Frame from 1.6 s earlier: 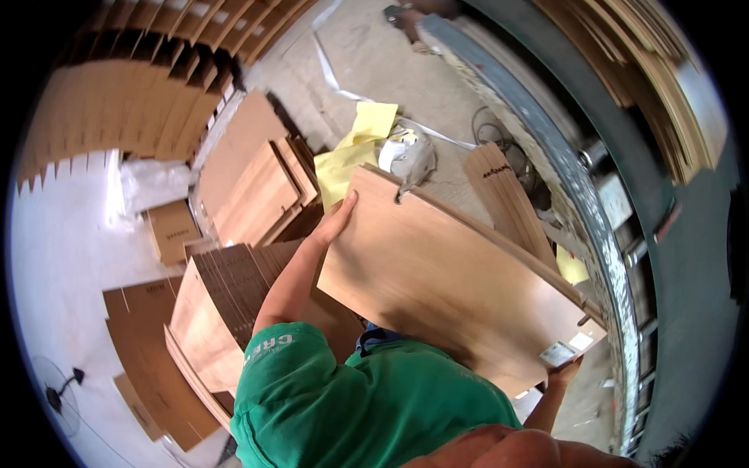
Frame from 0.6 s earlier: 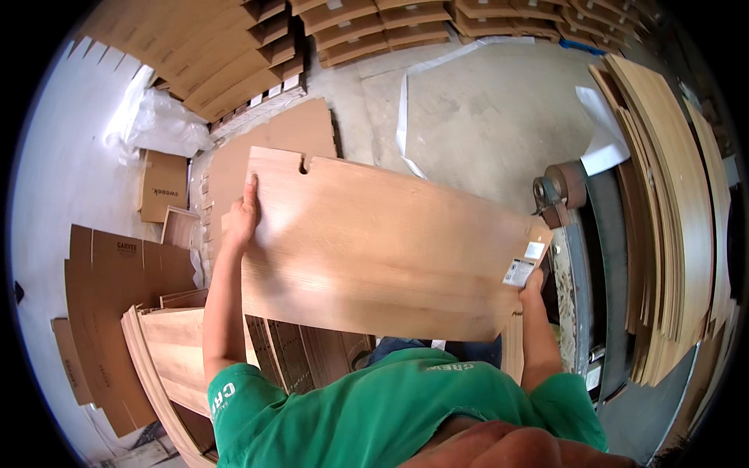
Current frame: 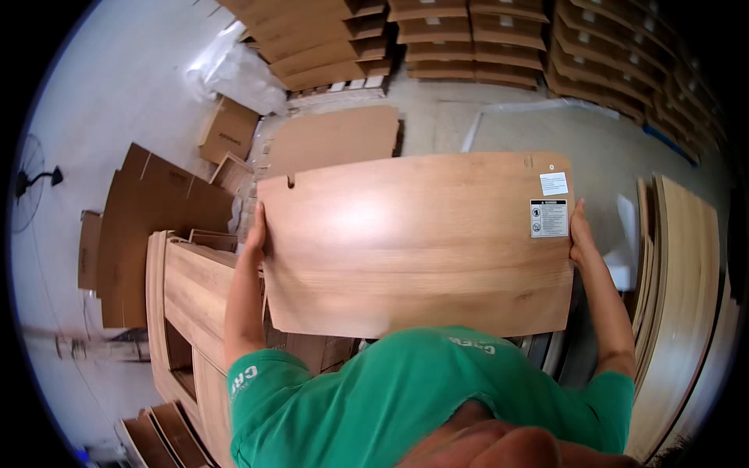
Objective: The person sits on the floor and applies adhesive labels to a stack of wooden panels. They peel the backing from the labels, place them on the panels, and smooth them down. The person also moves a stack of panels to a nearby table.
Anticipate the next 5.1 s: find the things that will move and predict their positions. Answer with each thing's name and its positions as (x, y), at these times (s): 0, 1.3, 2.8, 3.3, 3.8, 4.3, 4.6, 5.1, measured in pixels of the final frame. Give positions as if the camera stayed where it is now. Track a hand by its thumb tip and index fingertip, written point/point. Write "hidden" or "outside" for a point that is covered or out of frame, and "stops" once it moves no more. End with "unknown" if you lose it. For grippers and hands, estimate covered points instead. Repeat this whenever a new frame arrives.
notched wooden panel with labels: (415, 243) (352, 130) (343, 201) (326, 227) stops
left hand: (260, 206)/(268, 219) (302, 227)/(319, 239) (428, 253)/(431, 244) (387, 265)/(398, 260) (397, 255)/(409, 251) (461, 159)/(471, 153) (465, 127)/(453, 118) (525, 142)/(522, 138)
right hand: (580, 201)/(555, 209) (358, 52)/(367, 64) (267, 190)/(275, 183) (268, 224)/(270, 224) (282, 213)/(276, 215) (324, 130)/(323, 129) (326, 162)/(327, 166) (373, 102)/(372, 97)

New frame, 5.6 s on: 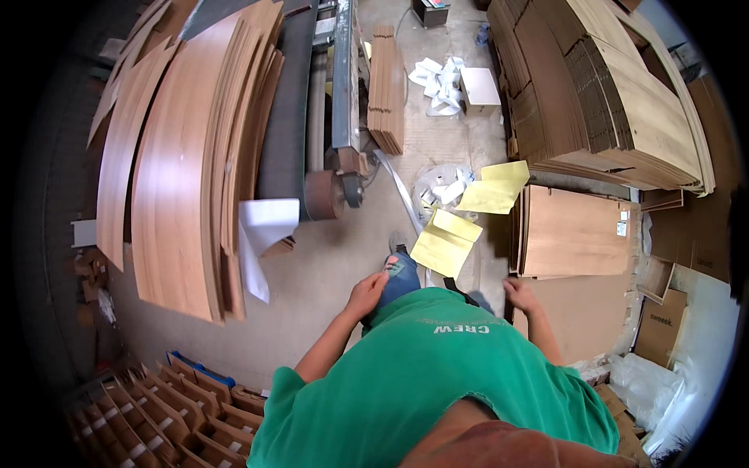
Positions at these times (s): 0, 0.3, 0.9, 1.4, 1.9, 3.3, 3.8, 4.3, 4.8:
notched wooden panel with labels: hidden hidden hidden hidden hidden (403, 66) (411, 79) (415, 87) (445, 144)
left hand: (385, 277)/(387, 278) (403, 230)/(406, 234) (404, 185)/(413, 197) (433, 90)/(431, 98) (432, 82)/(429, 94) (449, 65)/(456, 75) (459, 64)/(466, 71) (466, 92)/(472, 92) (466, 144)/(461, 132)
right hand: (506, 283)/(507, 282) (540, 269)/(540, 273) (520, 84)/(521, 87) (518, 81)/(518, 85) (473, 40)/(477, 44) (411, 37)/(410, 37) (421, 39)/(421, 40) (407, 64)/(403, 63) (384, 74)/(381, 84)

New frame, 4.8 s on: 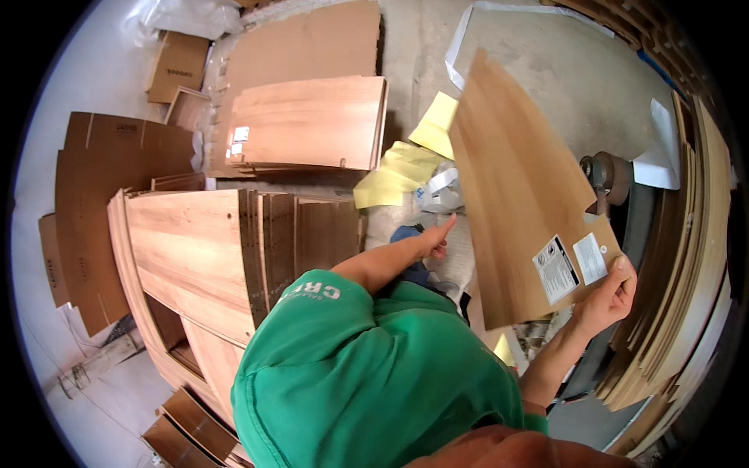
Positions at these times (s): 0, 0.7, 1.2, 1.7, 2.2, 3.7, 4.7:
notched wooden panel with labels: (521, 199) (487, 46) (418, 123) (387, 75) (304, 109) (335, 128) (335, 128)
left hand: (454, 216)/(446, 235) (383, 32)/(373, 51) (406, 47)/(367, 38) (324, 131)/(320, 121) (267, 195)/(260, 186) (387, 319)/(376, 315) (447, 259)/(460, 261)
right hand: (621, 264)/(617, 257) (656, 183)/(674, 161) (613, 171)/(604, 164) (592, 35)/(582, 36) (397, 78)/(393, 83) (410, 357)/(410, 362) (454, 345)/(461, 344)

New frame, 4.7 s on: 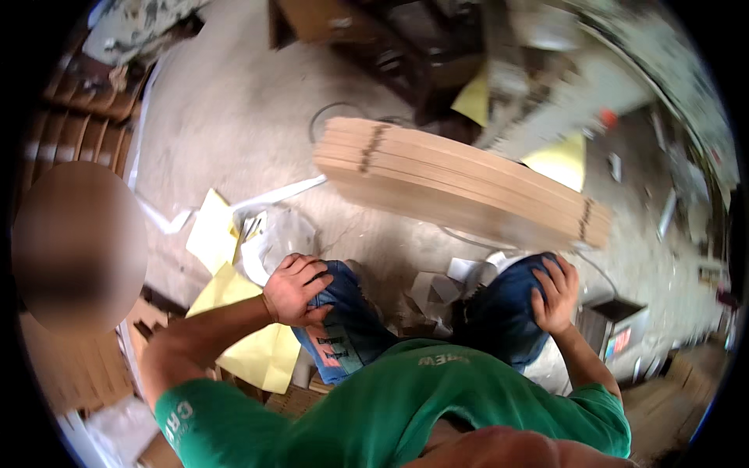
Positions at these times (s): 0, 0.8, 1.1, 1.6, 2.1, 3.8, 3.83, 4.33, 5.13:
strip of white warning labels: hidden hidden hidden hidden hidden (419, 288) (430, 277) (473, 281) (501, 272)
single white warning label: hidden hidden hidden hidden hidden hidden hidden (465, 212) (504, 261)
right hand: (538, 290)/(540, 274) (552, 286)/(556, 286) (560, 282)/(565, 282) (541, 254)/(554, 258) (542, 255)/(555, 260) (432, 304)/(437, 215) (444, 300)/(445, 231) (485, 279)/(475, 268) (524, 287)/(530, 262)

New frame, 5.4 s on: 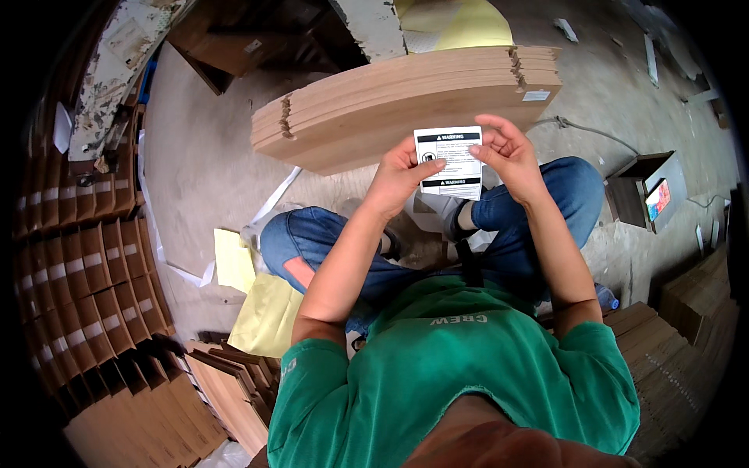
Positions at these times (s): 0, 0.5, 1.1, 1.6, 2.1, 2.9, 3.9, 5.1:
strip of white warning labels: (448, 164) (448, 167) (448, 180) (440, 188) (442, 187) (439, 184) (439, 198) (453, 192)
single white warning label: (448, 152) (447, 158) (444, 171) (436, 179) (438, 182) (438, 180) (436, 189) (518, 134)
left hand: (443, 162)/(440, 137) (441, 173)/(420, 115) (438, 168)/(437, 145) (422, 165)/(432, 142) (425, 163)/(435, 144) (425, 165)/(432, 140) (424, 168)/(431, 149) (450, 165)/(451, 157)
right hand: (475, 149)/(473, 120) (473, 154)/(470, 126) (452, 161)/(446, 148) (447, 167)/(442, 159) (449, 174)/(443, 166) (448, 176)/(442, 170) (449, 192)/(439, 183) (528, 126)/(530, 124)

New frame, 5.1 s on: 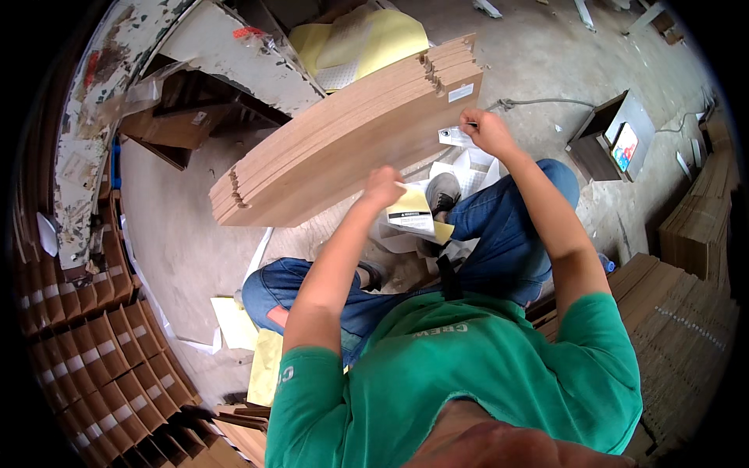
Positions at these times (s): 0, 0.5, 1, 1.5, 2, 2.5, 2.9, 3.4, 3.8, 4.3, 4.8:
strip of white warning labels: (411, 213) (410, 146) (356, 187) (279, 253) (265, 256) (301, 216) (365, 209) (371, 208) (376, 202) (351, 203) (350, 208)
single white warning label: (456, 137) (455, 111) stops
large creased yellow backing sheet: (266, 369) (266, 369) (266, 369) (266, 369) (266, 369) (266, 369) (300, 384) (311, 384) stops
left hand: (400, 188)/(400, 180) (435, 142)/(437, 127) (385, 186)/(383, 179) (270, 251)/(270, 249) (210, 252)/(213, 246) (247, 287)/(242, 283) (309, 339)/(301, 344) (276, 321)/(272, 324) (270, 296)/(260, 296) (262, 300)/(258, 300) (266, 299)/(265, 300)
right hand: (465, 125)/(467, 122) (459, 107)/(463, 104) (462, 117)/(464, 116) (365, 186)/(348, 154) (280, 249)/(273, 242) (309, 212)/(299, 207) (358, 201)/(350, 199) (359, 203)/(352, 201) (373, 202)/(367, 201) (361, 201)/(356, 201) (359, 200)/(338, 193)

